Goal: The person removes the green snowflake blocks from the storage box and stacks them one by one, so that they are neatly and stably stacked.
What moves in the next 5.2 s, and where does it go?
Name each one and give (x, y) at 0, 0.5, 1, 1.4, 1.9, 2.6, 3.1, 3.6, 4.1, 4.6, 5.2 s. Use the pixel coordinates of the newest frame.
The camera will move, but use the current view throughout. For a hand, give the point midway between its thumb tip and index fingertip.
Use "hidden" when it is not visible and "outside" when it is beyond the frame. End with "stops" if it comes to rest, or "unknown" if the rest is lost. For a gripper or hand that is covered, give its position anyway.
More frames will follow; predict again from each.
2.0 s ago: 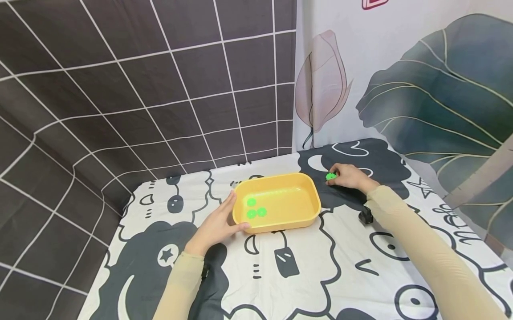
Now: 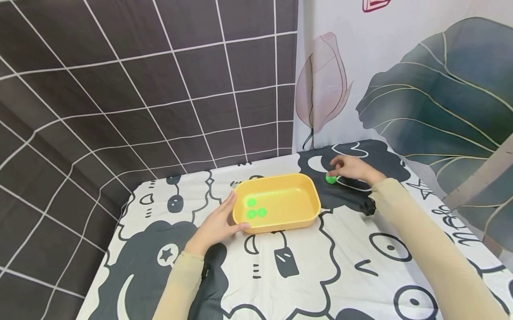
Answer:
green snowflake block: (262, 212) (262, 212) (262, 212) (262, 212) (262, 212) (262, 212) (262, 212) (260, 213) (260, 211) (262, 211) (259, 200)
right hand: (333, 170) (318, 159) (292, 160) (276, 170) (266, 187) (262, 200) (264, 209) (264, 213) (265, 212) (265, 210) (265, 197)

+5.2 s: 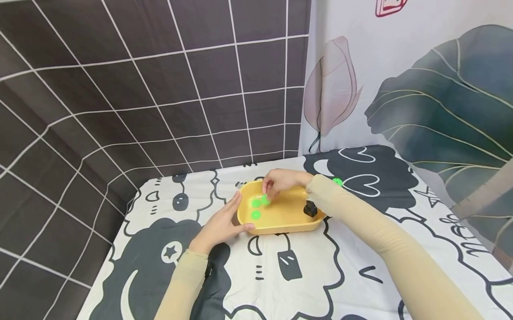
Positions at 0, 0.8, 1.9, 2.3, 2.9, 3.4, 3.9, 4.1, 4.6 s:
green snowflake block: (265, 201) (283, 168) (322, 157) (331, 165) (336, 174) (337, 180) stops
right hand: (270, 198) (289, 164) (330, 153) (339, 161) (345, 171) (347, 176) stops

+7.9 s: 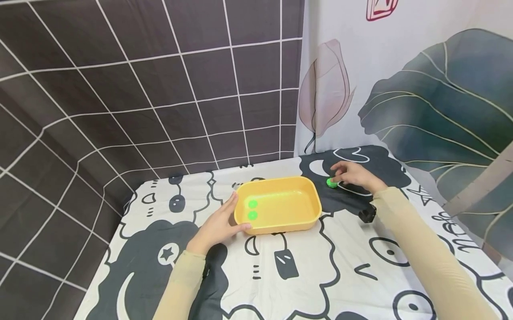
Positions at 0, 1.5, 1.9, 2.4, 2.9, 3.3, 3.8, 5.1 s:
right hand: (336, 175) (278, 167) (263, 180) (257, 190) (255, 197) (254, 202) (257, 206) (259, 206)

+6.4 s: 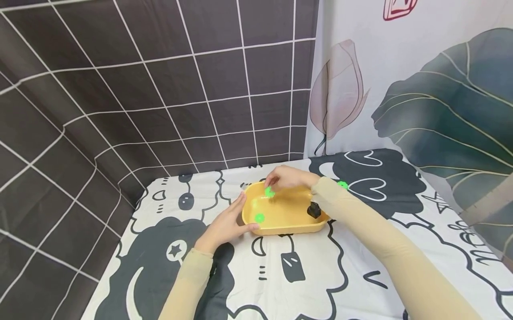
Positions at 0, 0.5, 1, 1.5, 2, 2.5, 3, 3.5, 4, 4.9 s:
green snowflake block: (269, 192) (277, 176) (293, 167) (308, 161) (321, 158) (332, 160) (338, 166) (343, 173) (342, 182) (342, 184)
right hand: (272, 190) (281, 174) (297, 165) (313, 157) (327, 155) (338, 157) (346, 163) (352, 171) (350, 178) (350, 180)

